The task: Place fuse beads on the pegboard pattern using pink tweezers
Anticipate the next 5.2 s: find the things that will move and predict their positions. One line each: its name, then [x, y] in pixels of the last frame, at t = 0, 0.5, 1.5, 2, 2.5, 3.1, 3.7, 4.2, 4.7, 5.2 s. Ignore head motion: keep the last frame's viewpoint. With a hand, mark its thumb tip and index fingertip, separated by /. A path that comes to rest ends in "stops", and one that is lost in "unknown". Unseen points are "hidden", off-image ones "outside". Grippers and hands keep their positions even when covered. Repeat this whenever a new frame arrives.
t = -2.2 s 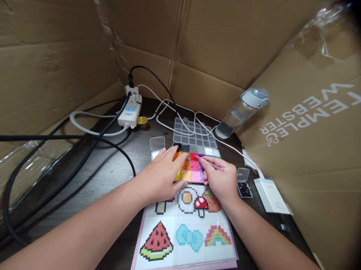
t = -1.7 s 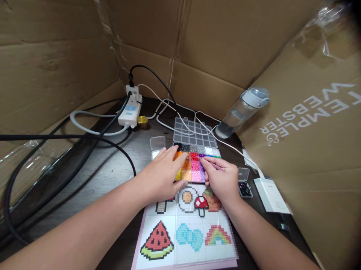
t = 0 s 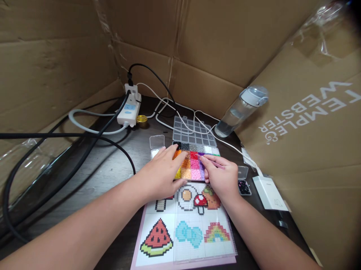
pink tweezers: [210, 161] [227, 171] [231, 221] [231, 221] [232, 220] [225, 167] [208, 163] stops
right hand: [200, 156]/[201, 157] [216, 164]/[215, 164] [222, 216]/[218, 209] [220, 215]/[218, 208] [221, 216]/[219, 209] [213, 163]/[212, 161] [198, 157]/[198, 158] stops

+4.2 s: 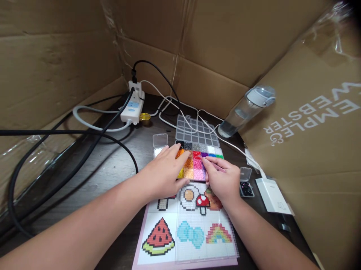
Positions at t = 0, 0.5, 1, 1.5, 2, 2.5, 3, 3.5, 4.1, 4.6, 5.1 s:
pink tweezers: [213, 164] [212, 163] [212, 163] [213, 163] [215, 163] [217, 163] [226, 168] [246, 215] [240, 229] [239, 228] [237, 226]
right hand: [202, 157]/[202, 159] [202, 158]/[202, 159] [202, 158]/[202, 159] [202, 157]/[203, 159] [205, 158]/[204, 159] [206, 157]/[206, 158] [216, 161]/[215, 160] [232, 208]/[231, 201] [226, 222]/[224, 216] stops

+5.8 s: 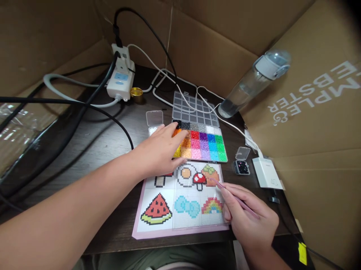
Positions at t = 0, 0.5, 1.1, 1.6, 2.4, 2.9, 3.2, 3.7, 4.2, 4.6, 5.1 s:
pink tweezers: [236, 198] [223, 143] [211, 142] [210, 141] [210, 142] [211, 141] [211, 141] [213, 142] [239, 168] [235, 200] [232, 203]
right hand: [223, 193]/[223, 189] [210, 135]/[210, 136] [201, 135]/[201, 138] [201, 136]/[201, 138] [200, 135]/[202, 138] [200, 135]/[201, 138] [201, 136]/[201, 139] [202, 136]/[202, 138] [223, 160]/[223, 156] [221, 193]/[220, 186] [219, 196]/[219, 189]

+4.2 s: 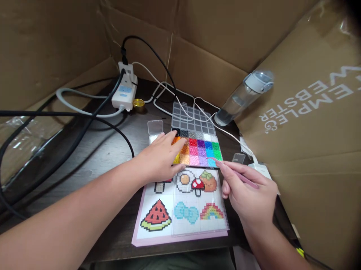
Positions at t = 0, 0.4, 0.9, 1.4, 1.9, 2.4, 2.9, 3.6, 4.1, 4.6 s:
pink tweezers: [235, 173] [233, 206] [230, 208] [230, 207] [229, 206] [231, 206] [230, 206] [243, 168] [211, 153] [207, 152]
right hand: [220, 166]/[220, 162] [219, 199]/[218, 192] [218, 202]/[217, 195] [218, 200]/[217, 195] [217, 199]/[216, 193] [219, 198]/[217, 193] [218, 199]/[217, 193] [231, 162]/[232, 157] [202, 148]/[201, 148] [198, 146]/[199, 148]

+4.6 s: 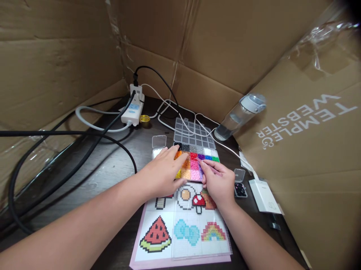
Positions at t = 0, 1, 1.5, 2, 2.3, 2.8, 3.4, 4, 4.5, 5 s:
pink tweezers: [209, 167] [209, 167] [209, 167] [211, 167] [215, 168] [241, 201] [233, 226] [232, 227] [230, 225] [233, 225]
right hand: [200, 161]/[201, 162] [200, 160]/[202, 163] [200, 161]/[202, 163] [202, 161]/[203, 163] [206, 161]/[206, 163] [227, 192]/[228, 186] [219, 218]/[218, 212] [219, 220]/[217, 212] [217, 219]/[216, 213] [220, 217]/[219, 211]

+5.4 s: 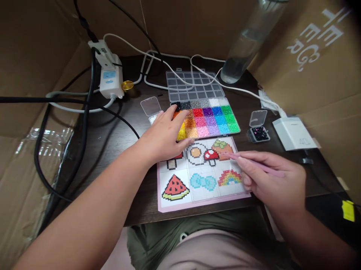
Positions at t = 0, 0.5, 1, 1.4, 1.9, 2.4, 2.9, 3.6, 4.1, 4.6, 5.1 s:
pink tweezers: [257, 165] [226, 104] [219, 107] [220, 105] [219, 107] [216, 110] stops
right hand: [237, 158]/[236, 152] [210, 101]/[210, 100] [206, 104]/[204, 103] [207, 99]/[204, 98] [205, 104]/[204, 105] [203, 107]/[204, 110] [204, 106]/[203, 108] [205, 110]/[201, 111] stops

